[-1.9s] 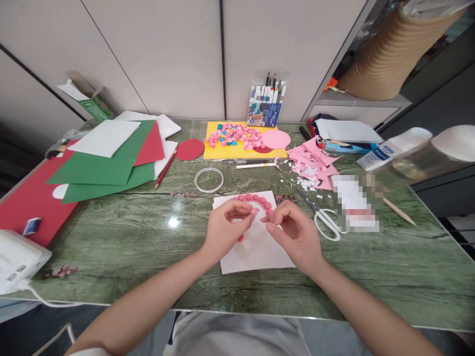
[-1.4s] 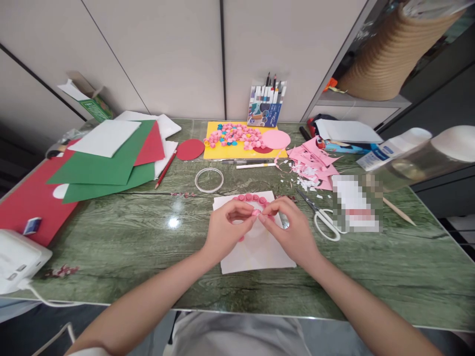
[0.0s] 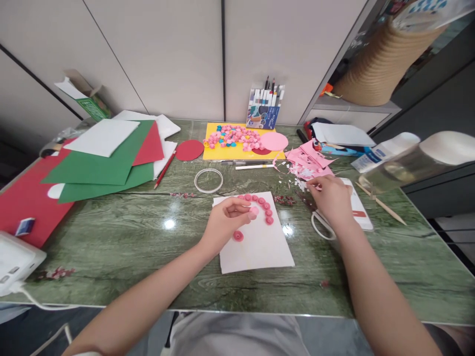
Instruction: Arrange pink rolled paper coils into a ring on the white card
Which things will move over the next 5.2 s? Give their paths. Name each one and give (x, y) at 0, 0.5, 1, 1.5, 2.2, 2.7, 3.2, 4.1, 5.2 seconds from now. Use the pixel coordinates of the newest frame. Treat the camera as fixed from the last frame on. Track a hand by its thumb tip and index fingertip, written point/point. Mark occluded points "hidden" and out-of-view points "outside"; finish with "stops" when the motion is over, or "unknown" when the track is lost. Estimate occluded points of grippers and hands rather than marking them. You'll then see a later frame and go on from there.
pink rolled paper coil: (254, 211) (252, 210) (253, 207) (260, 215) (262, 215) (249, 236) stops
left hand: (256, 215)/(250, 207) (255, 214)/(251, 209) (249, 213)/(253, 211) (251, 230)/(267, 223) (229, 221)/(235, 220) (227, 243)/(237, 238) (226, 243)/(237, 237) (229, 244)/(241, 236) (234, 254)/(249, 238)
right hand: (311, 185)/(309, 186) (315, 186)/(309, 184) (280, 201)/(281, 205) (266, 218)/(268, 223) (266, 216)/(269, 220) (253, 236)/(257, 241) (251, 237)/(255, 241) (252, 234)/(253, 241) (252, 233)/(254, 241)

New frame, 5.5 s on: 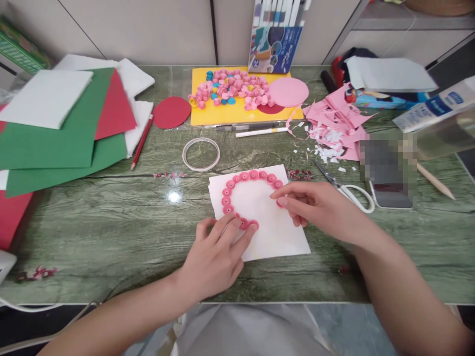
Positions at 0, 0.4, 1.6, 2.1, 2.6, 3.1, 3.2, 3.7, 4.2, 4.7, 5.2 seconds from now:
thin white tape roll: (200, 154) (200, 154) (254, 183) (253, 188) (249, 188) (251, 189) (252, 190) (190, 160) (193, 167) stops
small piece of white tape: hidden hidden hidden hidden hidden hidden hidden (305, 173) (277, 200) (271, 207) (265, 214)
left hand: (238, 249)/(255, 227) (239, 250)/(256, 228) (264, 212)/(262, 212) (268, 219)/(262, 219) (267, 214)/(257, 220) (265, 220)/(262, 226) (265, 223)/(263, 231) (204, 164)/(206, 166) (264, 205)/(268, 199) (274, 212)/(267, 215) (267, 220)/(261, 222)
right hand: (279, 201)/(273, 203) (289, 194)/(281, 195) (300, 200)/(287, 188) (297, 199)/(292, 191) (291, 205)/(285, 201) (291, 212)/(291, 216) (290, 214)/(290, 220) (311, 178)/(306, 178) (293, 209)/(283, 204) (287, 214)/(274, 211) (285, 219)/(268, 217)

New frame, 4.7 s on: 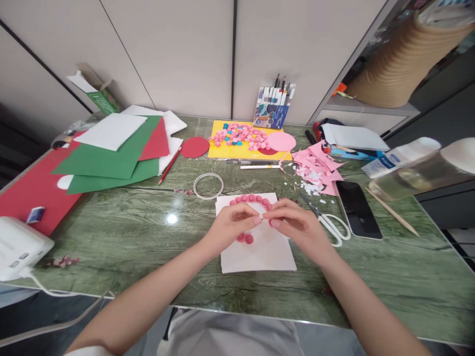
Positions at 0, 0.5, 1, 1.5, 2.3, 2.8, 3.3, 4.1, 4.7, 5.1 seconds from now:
pink rolled paper coil: hidden hidden hidden hidden hidden hidden hidden (264, 216) (254, 206) (254, 206)
small piece of white tape: (262, 217) (257, 221) (256, 217) hidden hidden (298, 177) (294, 178) (275, 193) (258, 206) (257, 206)
left hand: (263, 219)/(259, 223) (259, 225)/(254, 227) (247, 215)/(254, 219) (251, 206)/(256, 209) (249, 196)/(248, 197) (256, 146)/(257, 146) (265, 142)/(265, 142) (268, 219)/(270, 216) (257, 210)/(257, 199) (257, 211)/(256, 202)
right hand: (272, 222)/(264, 219) (271, 227)/(259, 223) (269, 227)/(259, 219) (278, 220)/(264, 211) (280, 216)/(272, 212) (306, 197)/(300, 179) (301, 197)/(297, 181) (268, 217)/(270, 196) (273, 224)/(263, 208) (272, 225)/(259, 207)

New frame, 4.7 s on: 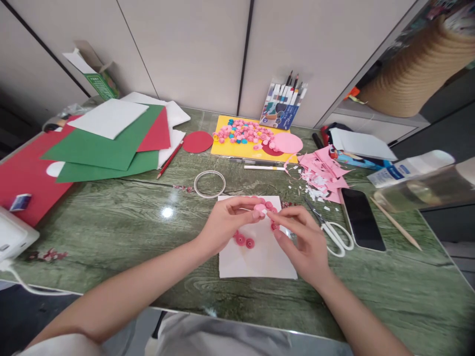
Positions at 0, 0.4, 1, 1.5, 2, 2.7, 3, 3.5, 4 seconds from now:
pink rolled paper coil: (260, 211) (259, 210) (259, 210) (256, 211) (255, 210) (264, 228) (253, 220) (233, 205) (245, 206)
left hand: (263, 215)/(263, 203) (263, 216)/(262, 206) (263, 215)/(261, 209) (261, 213)/(256, 209) (261, 211)/(255, 204) (270, 235)/(266, 215) (259, 226)/(255, 209) (239, 211)/(231, 197) (249, 209)/(245, 201)
right hand: (278, 231)/(270, 213) (277, 231)/(266, 212) (278, 230)/(266, 214) (277, 231)/(261, 214) (276, 225)/(268, 213) (277, 223)/(270, 212) (277, 221)/(271, 212) (296, 207)/(293, 200) (293, 210)/(289, 202)

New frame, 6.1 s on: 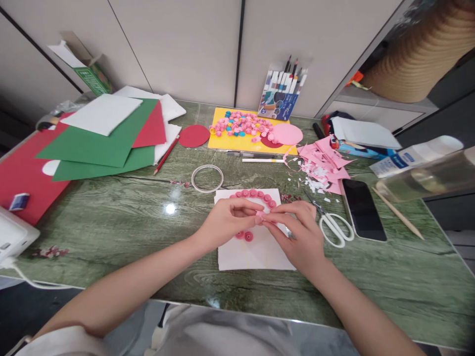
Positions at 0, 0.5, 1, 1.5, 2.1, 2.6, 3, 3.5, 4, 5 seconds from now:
right hand: (267, 220)/(265, 218) (265, 221)/(265, 219) (267, 221)/(265, 219) (268, 221)/(267, 223) (269, 222)/(265, 220) (270, 221)/(266, 223) (268, 221)/(268, 221) (268, 223)/(264, 225) (269, 223)/(268, 224) (267, 227)/(266, 229)

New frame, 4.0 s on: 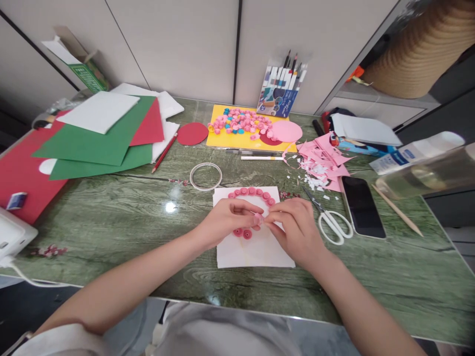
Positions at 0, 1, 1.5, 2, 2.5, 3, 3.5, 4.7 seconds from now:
pink rolled paper coil: (258, 220) (257, 218) (257, 216) (258, 216) (258, 215) (258, 212) (269, 219) (257, 233)
small piece of white tape: (263, 220) (263, 215) (329, 173) hidden hidden hidden hidden hidden
left hand: (263, 219)/(264, 215) (263, 220)/(264, 214) (262, 219)/(262, 213) (262, 219)/(262, 212) (262, 219)/(262, 212) (258, 217)/(267, 210) (255, 228)/(275, 221) (235, 237)/(245, 233)
right hand: (268, 221)/(267, 221) (265, 224)/(264, 227) (333, 175)/(329, 174) (332, 180)/(332, 179) (335, 178)/(334, 176) (277, 209)/(277, 213) (270, 220)/(273, 227) (265, 235)/(267, 241)

